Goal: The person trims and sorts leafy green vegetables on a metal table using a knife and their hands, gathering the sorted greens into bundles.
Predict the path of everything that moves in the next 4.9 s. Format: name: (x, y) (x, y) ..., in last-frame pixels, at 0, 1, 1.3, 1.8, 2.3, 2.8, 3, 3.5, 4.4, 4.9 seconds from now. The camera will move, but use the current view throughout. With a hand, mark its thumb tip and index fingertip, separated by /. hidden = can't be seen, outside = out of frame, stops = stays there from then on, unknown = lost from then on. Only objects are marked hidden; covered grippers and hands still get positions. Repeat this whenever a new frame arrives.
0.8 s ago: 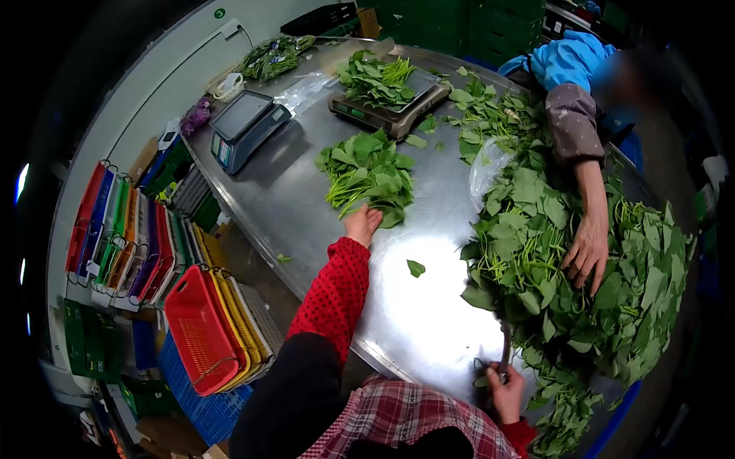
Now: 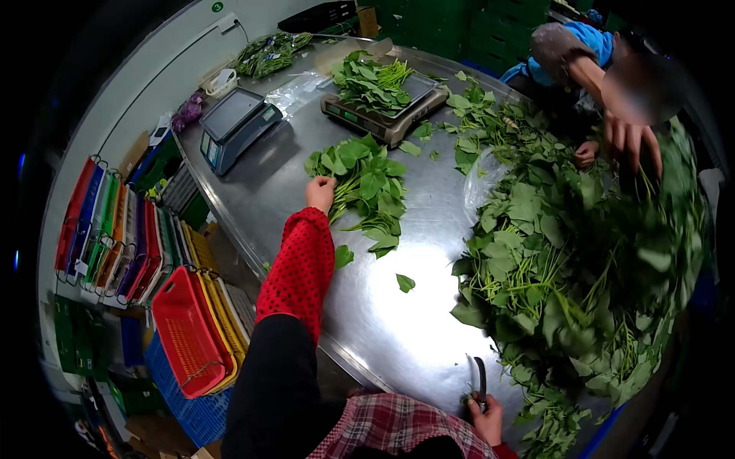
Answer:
curved knife with wooden handle: (481, 387) hidden hidden hidden hidden (454, 406) (451, 405) (493, 399) (500, 399) (467, 404)
broad green leaf with stalk: hidden (296, 187) (283, 183) (260, 175) (267, 176) (405, 285) (436, 341) (458, 388) hidden hidden
left hand: (334, 178)/(333, 180) (304, 192)/(307, 193) (307, 183)/(304, 184) (286, 170)/(291, 170) (298, 179)/(300, 177) (396, 299)/(396, 294) (431, 346)/(442, 332) (460, 394)/(481, 373) (436, 351)/(440, 326) (428, 341)/(424, 315)
right hand: (469, 402)/(474, 398) (333, 210)/(331, 188) (332, 210)/(330, 187) unknown

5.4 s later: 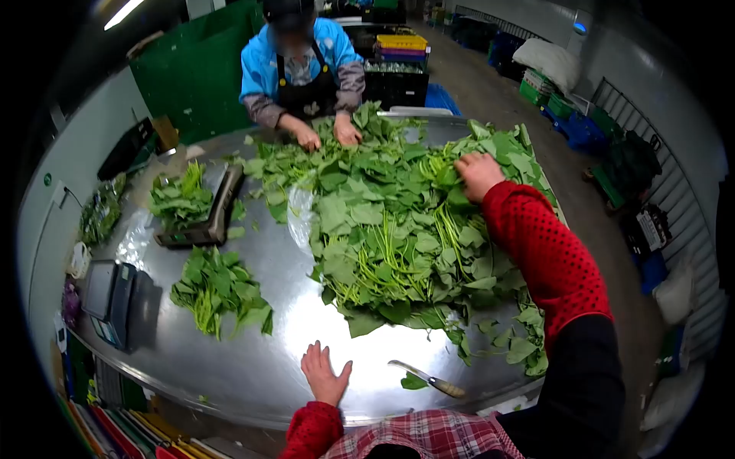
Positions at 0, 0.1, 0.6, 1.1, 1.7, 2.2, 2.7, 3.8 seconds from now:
large bunch of leafy stems: (480, 166) (482, 166) (481, 163) (478, 155) (487, 141) (486, 168) (449, 195) (370, 345)
left hand: (349, 365)/(326, 349) (348, 363)/(326, 348) (346, 363)/(326, 346) (344, 363)/(324, 347) (344, 362)/(322, 345) (489, 158)/(485, 150) (391, 174)/(414, 166) (323, 331)/(333, 323)
right hand: (462, 188)/(460, 164) (467, 184)/(466, 166) (472, 154)/(475, 153) (474, 145)/(474, 132) (486, 144)/(477, 128) (491, 169)/(485, 143) (515, 186)/(523, 159) (486, 180)/(482, 177)

